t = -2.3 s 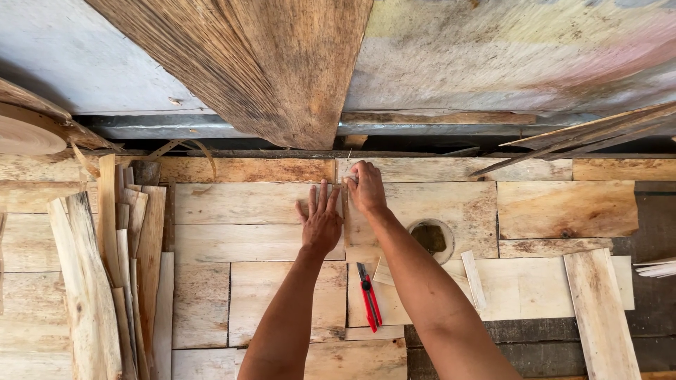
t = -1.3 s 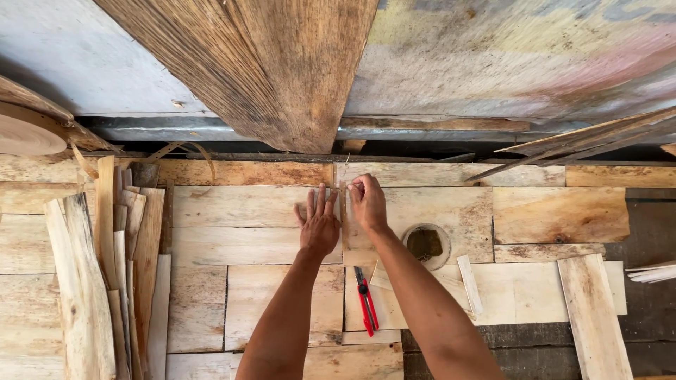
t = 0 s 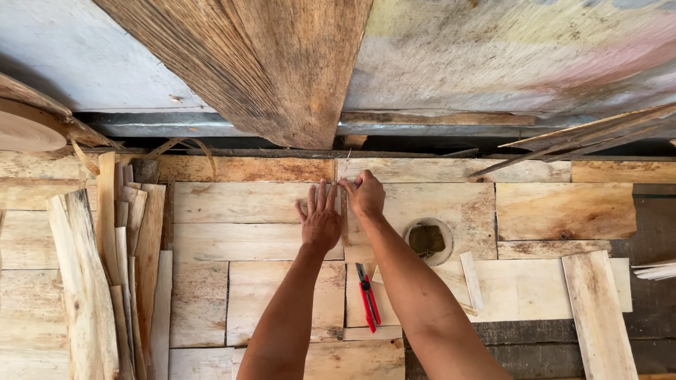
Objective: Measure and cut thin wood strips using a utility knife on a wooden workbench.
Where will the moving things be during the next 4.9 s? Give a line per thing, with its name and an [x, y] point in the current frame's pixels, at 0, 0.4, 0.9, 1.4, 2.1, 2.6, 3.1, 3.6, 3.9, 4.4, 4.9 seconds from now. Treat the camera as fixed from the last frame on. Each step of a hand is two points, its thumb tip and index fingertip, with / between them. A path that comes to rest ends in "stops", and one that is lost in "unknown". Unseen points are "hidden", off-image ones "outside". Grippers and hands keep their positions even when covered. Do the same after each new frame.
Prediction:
right hand: [339, 180]/[357, 186] [338, 183]/[356, 187] [340, 187]/[357, 187] [338, 188]/[358, 187] [338, 194]/[356, 188] [337, 200]/[354, 191] [339, 201]/[354, 195] [339, 207]/[355, 199] [338, 211]/[354, 201] [336, 218]/[354, 206] [335, 220]/[353, 205]

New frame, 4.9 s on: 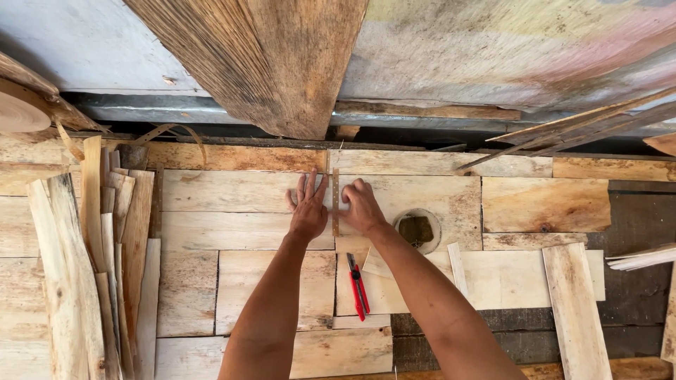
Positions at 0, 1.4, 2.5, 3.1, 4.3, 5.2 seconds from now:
left hand: [318, 209]/[325, 175] [320, 209]/[325, 173] [320, 209]/[324, 175] [316, 204]/[322, 170] [316, 215]/[312, 190] [323, 230]/[312, 205]
right hand: [328, 217]/[347, 203] [329, 176]/[353, 186] [332, 165]/[356, 182] [329, 185]/[346, 188] [327, 216]/[346, 202] [328, 223]/[344, 207]

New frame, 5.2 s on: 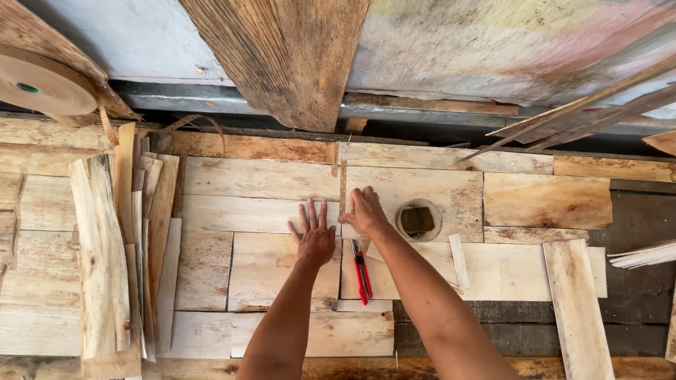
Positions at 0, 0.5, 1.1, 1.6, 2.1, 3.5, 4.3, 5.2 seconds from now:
left hand: [333, 226]/[323, 201] [345, 230]/[323, 200] [344, 229]/[325, 200] [347, 234]/[326, 202] stops
right hand: [338, 220]/[353, 204] [356, 215]/[361, 208] [383, 227]/[398, 214] [353, 231]/[355, 218] [341, 228]/[341, 210] [361, 233]/[348, 209] [379, 233]/[403, 218] [361, 225]/[351, 203]

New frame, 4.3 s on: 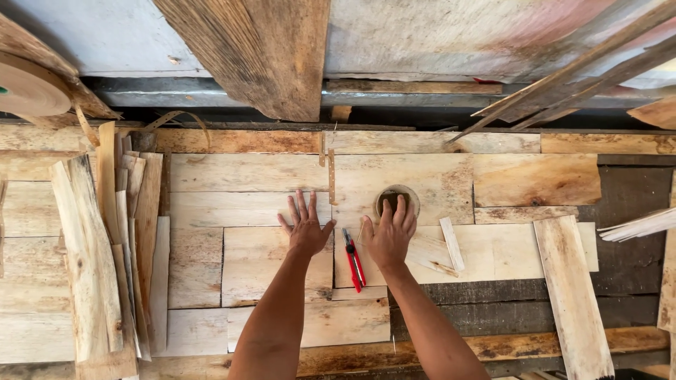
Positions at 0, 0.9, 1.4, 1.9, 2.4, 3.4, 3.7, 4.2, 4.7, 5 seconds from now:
right hand: [366, 217]/[388, 201] [348, 211]/[337, 190] [335, 198]/[344, 188] [332, 205]/[345, 190] [328, 213]/[349, 182] [330, 201]/[348, 188] [332, 201]/[348, 190] [330, 193]/[349, 195] [333, 186]/[351, 193] [332, 176]/[352, 192]

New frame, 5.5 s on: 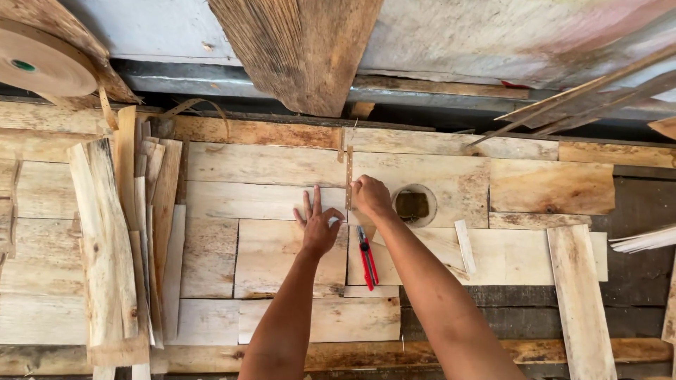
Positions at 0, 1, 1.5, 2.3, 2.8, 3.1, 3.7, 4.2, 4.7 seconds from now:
red utility knife: [368, 260] [386, 277] [388, 279] [389, 279] [386, 277] [379, 276] [372, 277] [367, 276] [375, 282]
left hand: [340, 223]/[341, 221] [348, 258]/[344, 232] [349, 259]/[346, 236] [342, 264]/[352, 238] [340, 264]/[342, 237] [330, 266]/[343, 239] [332, 266]/[341, 236] [331, 265]/[337, 239] [334, 273]/[336, 242]
right hand: [354, 181]/[357, 186] [379, 278]/[383, 256] [383, 281]/[383, 256] [383, 282]/[383, 256] [381, 280]/[380, 255] [379, 281]/[377, 254] [375, 282]/[369, 254] [371, 283]/[370, 253] [373, 281]/[379, 252]

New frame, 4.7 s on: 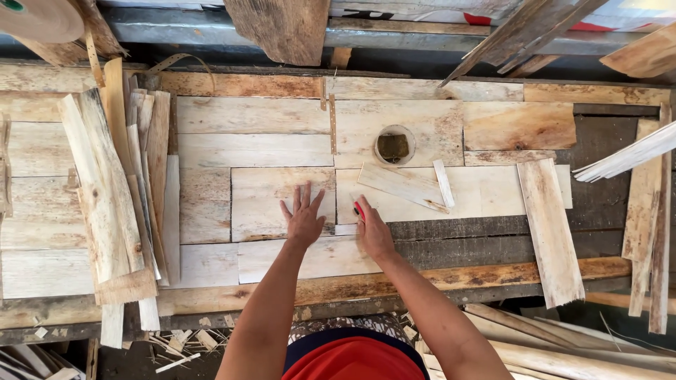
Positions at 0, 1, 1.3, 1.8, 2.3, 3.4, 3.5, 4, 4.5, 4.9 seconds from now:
red utility knife: [359, 212] [394, 217] [360, 227] [353, 233] [355, 232] [360, 229] [363, 226] [360, 209] [360, 194] [384, 179]
left hand: [323, 219]/[323, 191] [337, 229]/[320, 201] [330, 228]/[319, 201] [326, 226]/[318, 201] [326, 225]/[317, 201] [323, 228]/[316, 201] [321, 227]/[316, 202] [326, 222]/[318, 191] [325, 206]/[318, 179] [327, 207]/[319, 180]
right hand: [359, 222]/[363, 195] [388, 221]/[394, 215] [359, 232]/[363, 223] [356, 239]/[357, 233] [359, 240]/[359, 233] [362, 237]/[361, 232] [364, 232]/[363, 229] [358, 216]/[358, 199] [354, 203]/[360, 194] [387, 186]/[394, 180]

